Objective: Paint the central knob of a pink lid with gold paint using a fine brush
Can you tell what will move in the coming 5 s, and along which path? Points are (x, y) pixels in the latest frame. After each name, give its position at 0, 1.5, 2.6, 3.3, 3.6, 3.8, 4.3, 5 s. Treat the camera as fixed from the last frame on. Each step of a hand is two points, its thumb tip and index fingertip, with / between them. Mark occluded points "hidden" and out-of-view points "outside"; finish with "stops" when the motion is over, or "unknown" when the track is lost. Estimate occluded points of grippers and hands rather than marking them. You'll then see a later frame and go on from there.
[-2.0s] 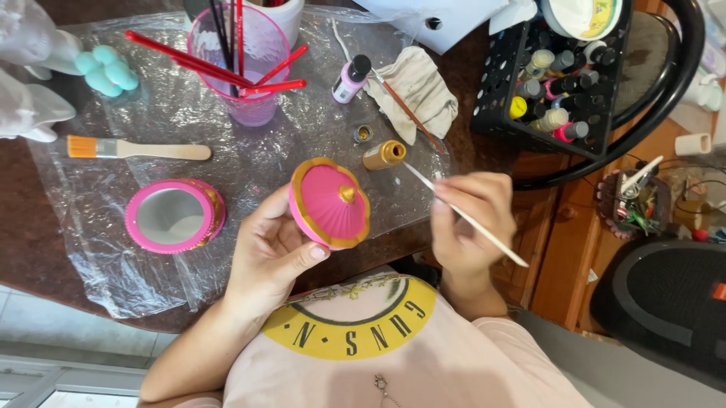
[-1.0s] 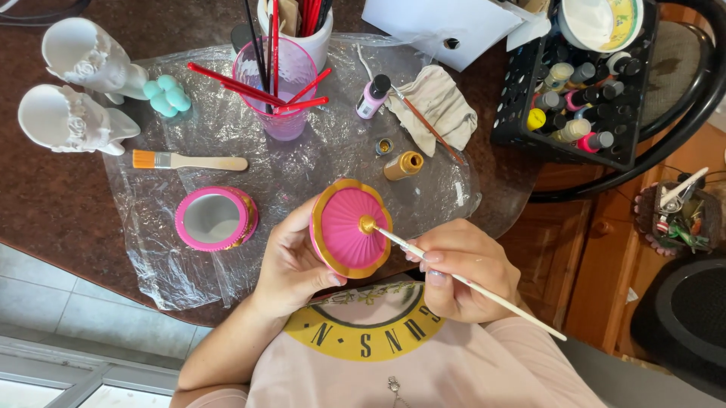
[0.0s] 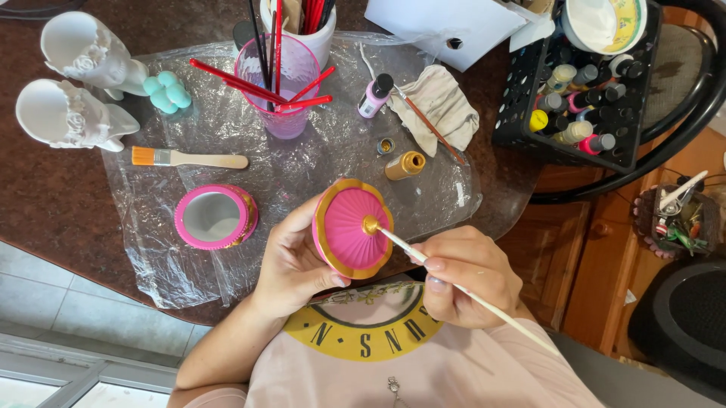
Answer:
pink lid with gold rim and knob: (354, 229) (360, 266) (359, 280) (356, 279) (343, 266) (335, 230) stops
fine white-handled paintbrush: (467, 290) (536, 239) (515, 249) (523, 244) (529, 231) (491, 264) (442, 274) (445, 281)
left hand: (346, 278)/(332, 191) (328, 286)/(322, 248) (341, 294)/(331, 306) (337, 285)/(326, 306) (351, 299)/(297, 268) (323, 283)/(313, 195) (306, 269)/(334, 191) (310, 271)/(336, 195)
right hand: (436, 275)/(430, 267) (485, 254)/(471, 254) (456, 264)/(441, 268) (464, 260)/(452, 262) (481, 251)/(470, 246) (461, 260)/(452, 255) (411, 258)/(410, 251) (416, 265)/(412, 260)

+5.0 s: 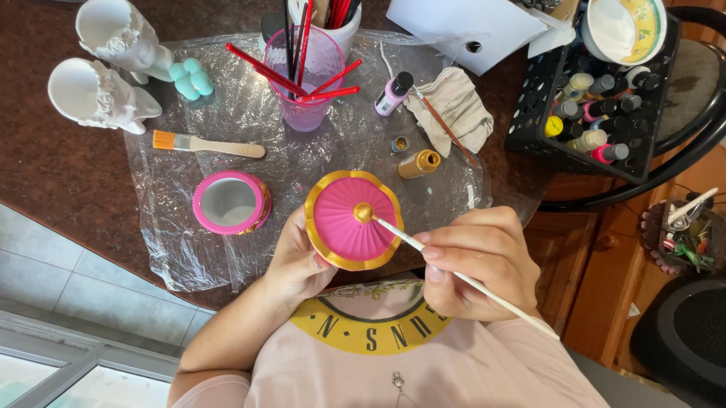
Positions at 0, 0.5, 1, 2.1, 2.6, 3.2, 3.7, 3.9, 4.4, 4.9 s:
pink lid with gold rim and knob: (354, 220) (353, 216) (352, 216) (351, 224) (356, 228) (360, 257) stops
fine white-handled paintbrush: (465, 278) (466, 279) (457, 280) (504, 273) (544, 236) (504, 261) (503, 277) (505, 274) (492, 262) (492, 262)
left hand: (326, 261)/(353, 188) (343, 267)/(340, 183) (357, 272)/(319, 178) (354, 284)/(319, 188) (335, 280)/(345, 191) (343, 309)/(358, 214) (348, 305)/(357, 217) (350, 300)/(353, 220) (354, 299)/(349, 220) (357, 301)/(351, 221)
right hand: (436, 260)/(432, 255) (439, 257)/(434, 253) (429, 257)/(423, 252) (459, 253)/(473, 253) (491, 239)/(488, 234) (443, 267)/(452, 256) (447, 276)/(451, 269) (437, 266)/(447, 261) (424, 260)/(433, 254) (423, 262)/(432, 254)

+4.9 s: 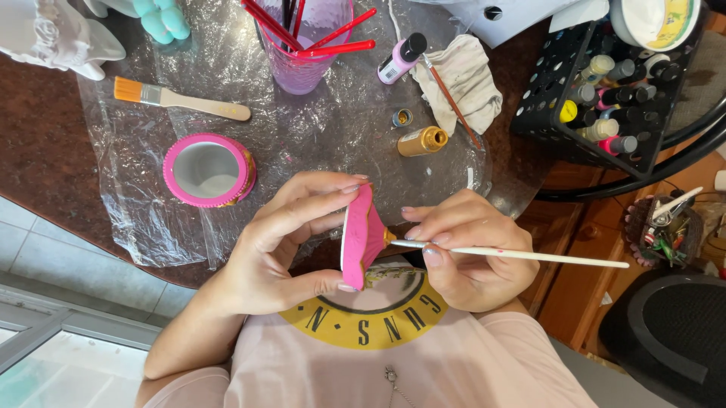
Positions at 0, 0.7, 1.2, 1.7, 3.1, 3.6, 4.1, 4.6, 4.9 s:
pink lid with gold rim and knob: (363, 235) (363, 234) (364, 235) (364, 234) (356, 228) (343, 216) (348, 216) stops
fine white-handled paintbrush: (509, 253) (512, 253) (510, 258) (510, 263) (573, 256) (482, 212) (462, 209) (466, 213) (531, 223)
left hand: (352, 287)/(351, 196) (352, 287)/(353, 197) (354, 286)/(353, 195) (353, 287)/(352, 197) (345, 281)/(342, 187) (345, 257)/(315, 190) (352, 257)/(323, 190) (353, 256)/(324, 191) (352, 275)/(326, 183)
right hand: (430, 247)/(441, 239) (433, 244)/(446, 239) (428, 248)/(438, 244) (431, 254)/(441, 248) (519, 228)/(531, 226) (459, 174)/(459, 183) (449, 171)/(443, 181) (459, 173)/(446, 181) (488, 186)/(492, 187)

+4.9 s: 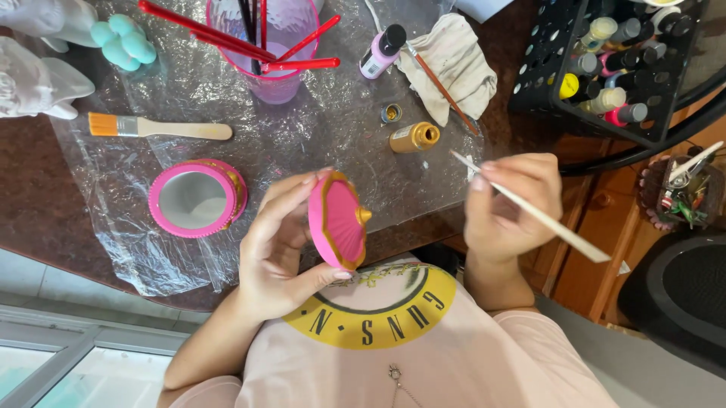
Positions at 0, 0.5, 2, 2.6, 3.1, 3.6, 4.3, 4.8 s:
fine white-handled paintbrush: (529, 206) (512, 200) (477, 220) (478, 221) (478, 231) (475, 250) (474, 247) (480, 251)
left hand: (347, 275)/(311, 185) (320, 266)/(311, 177) (342, 289)/(324, 194) (342, 290)/(323, 196) (343, 292)/(323, 194) (341, 289)/(320, 184) stops
right hand: (481, 171)/(485, 172) (462, 203)/(467, 193) (411, 226)/(416, 223) (411, 228)/(416, 225) (408, 233)/(415, 233) (407, 240)/(415, 241) (406, 236)/(412, 239) (409, 241)/(418, 244)

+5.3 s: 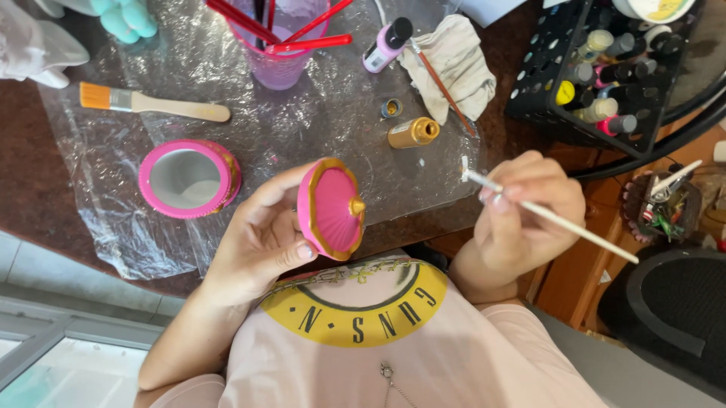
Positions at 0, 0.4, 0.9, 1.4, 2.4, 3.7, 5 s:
pink lid with gold rim and knob: (330, 209) (327, 222) (333, 211) (334, 203) (337, 223) (327, 236) (327, 237)
fine white-handled paintbrush: (549, 215) (500, 186) (478, 137) (451, 143) (495, 225) (433, 278) (433, 283)
left hand: (310, 250)/(318, 170) (305, 273)/(307, 178) (317, 261)/(316, 168) (320, 244)/(318, 161) (311, 249)/(338, 177) (317, 268)/(339, 192) (315, 268)/(340, 192)
right hand: (499, 190)/(509, 194) (465, 159)/(465, 158) (447, 133)/(443, 132) (436, 134)/(434, 134) (455, 230)/(454, 226) (408, 272)/(410, 267) (408, 279)/(409, 273)

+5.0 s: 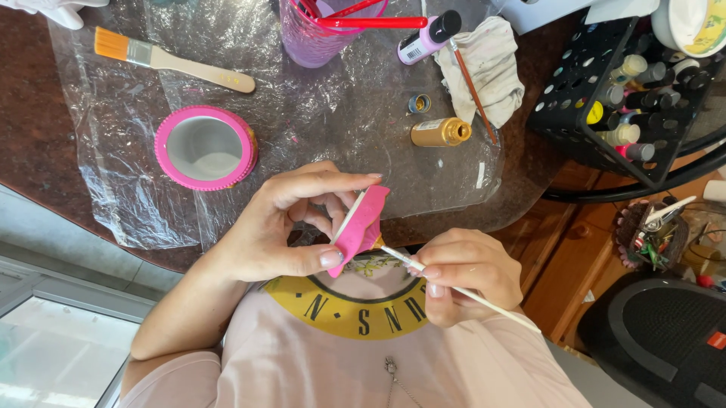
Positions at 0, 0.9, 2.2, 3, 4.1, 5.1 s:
pink lid with gold rim and knob: (358, 228) (357, 229) (356, 207) (358, 209) (360, 224) (361, 224)
fine white-handled paintbrush: (458, 288) (452, 298) (480, 141) (605, 206) (462, 272) (459, 280)
left hand: (345, 259)/(375, 183) (342, 258)/(373, 183) (334, 227)/(352, 152) (336, 237)/(360, 160) (348, 261)/(370, 185) (350, 261)/(372, 186)
right hand: (433, 281)/(433, 275) (429, 290)/(430, 282) (474, 132)/(472, 139) (532, 168)/(525, 163) (439, 259)/(432, 259) (436, 273)/(429, 265)

